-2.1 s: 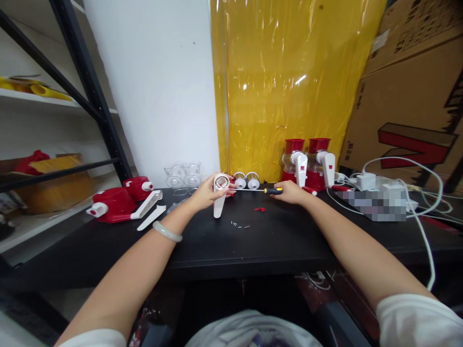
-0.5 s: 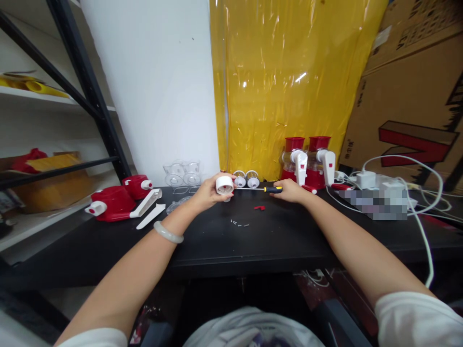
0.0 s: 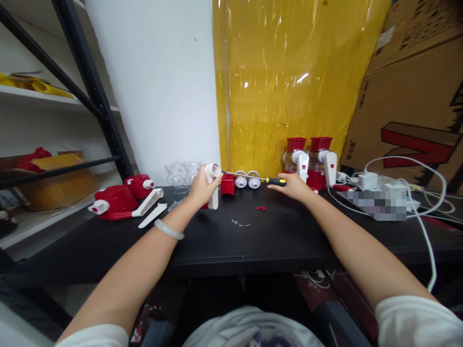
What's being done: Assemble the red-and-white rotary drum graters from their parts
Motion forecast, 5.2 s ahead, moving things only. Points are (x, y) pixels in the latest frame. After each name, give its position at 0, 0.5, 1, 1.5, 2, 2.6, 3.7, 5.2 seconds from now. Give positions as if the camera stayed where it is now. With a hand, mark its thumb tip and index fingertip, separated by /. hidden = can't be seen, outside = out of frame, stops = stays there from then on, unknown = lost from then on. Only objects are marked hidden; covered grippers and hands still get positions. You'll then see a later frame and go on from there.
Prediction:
white crank handle with red grip: (213, 193) (212, 198) (210, 202) (211, 203) (209, 203) (209, 205) (209, 205) (206, 205)
left hand: (221, 176)/(214, 170) (221, 179)/(213, 173) (223, 183)/(215, 175) (219, 183)/(215, 177) (218, 186)/(216, 178) (219, 188)/(217, 182) stops
right hand: (269, 187)/(281, 187) (268, 187)/(281, 187) (269, 187)/(279, 187) (270, 186)/(279, 185) (274, 185)/(279, 182) (278, 184)/(281, 180) (270, 186)/(273, 181) (265, 189)/(272, 191)

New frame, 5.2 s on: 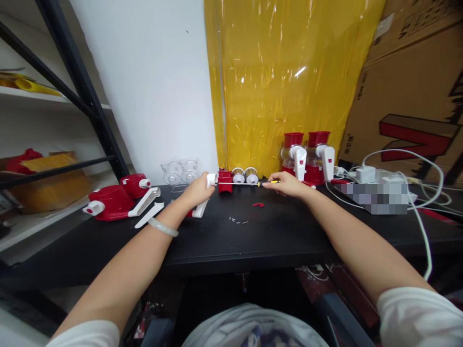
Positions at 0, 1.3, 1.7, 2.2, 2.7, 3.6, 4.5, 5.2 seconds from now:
white crank handle with red grip: (202, 203) (200, 210) (196, 213) stops
black and yellow screwdriver: (258, 184) (262, 189) (263, 192) (267, 195) stops
clear plastic grater housing: (190, 172) (190, 172) (190, 172) (190, 172) (187, 172) (219, 172) (230, 189) (230, 189)
left hand: (212, 187)/(212, 180) (211, 195)/(208, 193) (209, 201)/(203, 195) (211, 204)/(200, 192) (189, 171)/(184, 158) (217, 167)/(214, 159) (207, 168)/(205, 159) (198, 203)/(194, 190)
right hand: (262, 186)/(269, 187) (266, 190)/(274, 190) (268, 192)/(273, 192) (273, 196)/(276, 194) (273, 192)/(274, 186) stops

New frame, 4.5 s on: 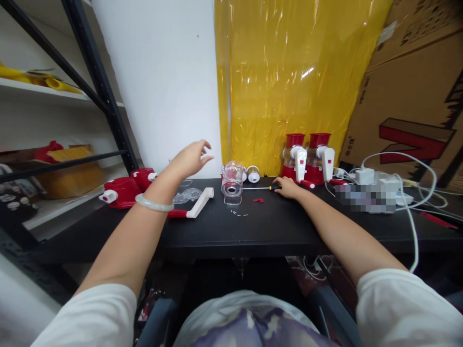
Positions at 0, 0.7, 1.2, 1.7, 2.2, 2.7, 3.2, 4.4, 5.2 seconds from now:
small clear plastic cover: (192, 194) (195, 192) (203, 159) (225, 150) (226, 157) (228, 159) (226, 164) (227, 170) (228, 170)
left hand: (212, 163)/(210, 155) (201, 196)/(198, 184) (212, 152)/(204, 148) (222, 150)/(222, 152) (224, 154)/(222, 161) (224, 158)/(224, 163) (225, 161)/(223, 166) (227, 165)/(222, 167) (226, 165)/(222, 166)
right hand: (275, 191)/(273, 184) (273, 188)/(273, 180) (266, 167)/(265, 159) (228, 146)/(227, 145) (224, 150)/(225, 150) (230, 154)/(233, 154) (229, 169)/(223, 156) (229, 175)/(223, 163) (229, 173)/(223, 164)

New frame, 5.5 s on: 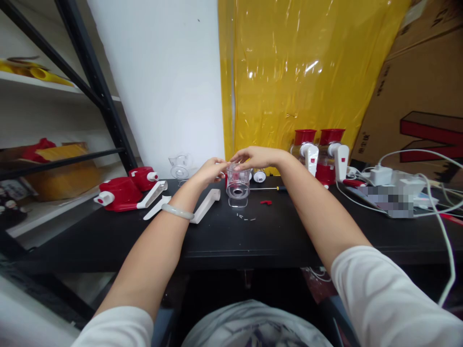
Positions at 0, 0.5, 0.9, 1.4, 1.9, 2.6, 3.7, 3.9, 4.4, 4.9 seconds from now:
black and yellow screwdriver: (276, 188) (276, 188) (276, 188) (276, 188) (276, 188) (281, 188) (280, 160) (277, 162) (273, 163) (272, 163)
left hand: (231, 163)/(227, 165) (231, 164)/(228, 166) (232, 165)/(229, 166) (232, 159)/(228, 156) (247, 219)/(248, 219) (250, 209)/(248, 210) (216, 158)/(207, 158) (217, 161)/(208, 160) stops
right hand: (235, 172)/(230, 164) (236, 173)/(229, 162) (237, 174)/(230, 164) (251, 152)/(247, 147) (285, 182)/(281, 181) (287, 192)/(284, 187) (286, 169)/(284, 164) (285, 168)/(281, 161) (284, 170)/(277, 161) (283, 170)/(276, 161)

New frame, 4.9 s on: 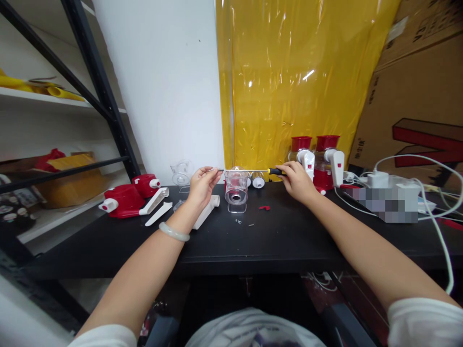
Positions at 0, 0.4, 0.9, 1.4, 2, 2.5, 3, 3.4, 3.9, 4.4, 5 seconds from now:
black and yellow screwdriver: (266, 171) (266, 171) (266, 171) (267, 170) (284, 156) (282, 157) (281, 159) (281, 159) (292, 160) (287, 164) (285, 166)
clear plastic grater housing: (237, 191) (237, 191) (237, 191) (237, 191) (236, 189) (237, 187) (237, 185) (238, 183) (235, 181) (233, 183) (234, 185)
small metal screw: (221, 171) (222, 170) (221, 171) (222, 168) (243, 137) (244, 139) (241, 142) (242, 144) (250, 164) (246, 173) (245, 176)
left hand: (218, 169)/(211, 169) (219, 170)/(212, 170) (219, 170)/(211, 170) (204, 160)/(208, 168) (243, 205)/(230, 174) (245, 203)/(231, 175) (247, 198)/(229, 173) (239, 196)/(239, 174) (231, 198)/(244, 178) (231, 193)/(246, 183) (231, 196)/(247, 186)
right hand: (280, 176)/(273, 167) (280, 176)/(274, 167) (281, 176)/(275, 167) (282, 175)/(276, 166) (294, 166)/(292, 157) (293, 167)/(291, 159) (292, 167)/(290, 160) (293, 167)/(291, 159) (306, 160)/(303, 155) (303, 163)/(297, 158) (300, 166)/(294, 160)

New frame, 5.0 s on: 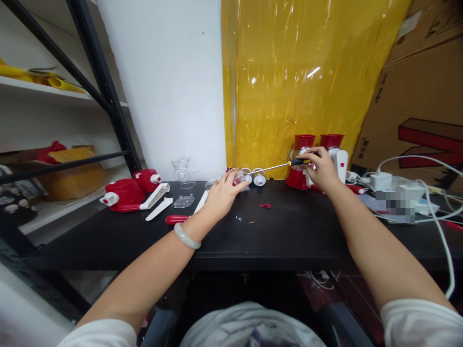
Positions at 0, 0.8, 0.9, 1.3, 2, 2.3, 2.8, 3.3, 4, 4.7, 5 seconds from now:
black and yellow screwdriver: (287, 164) (285, 166) (284, 167) (285, 169) (285, 173) stops

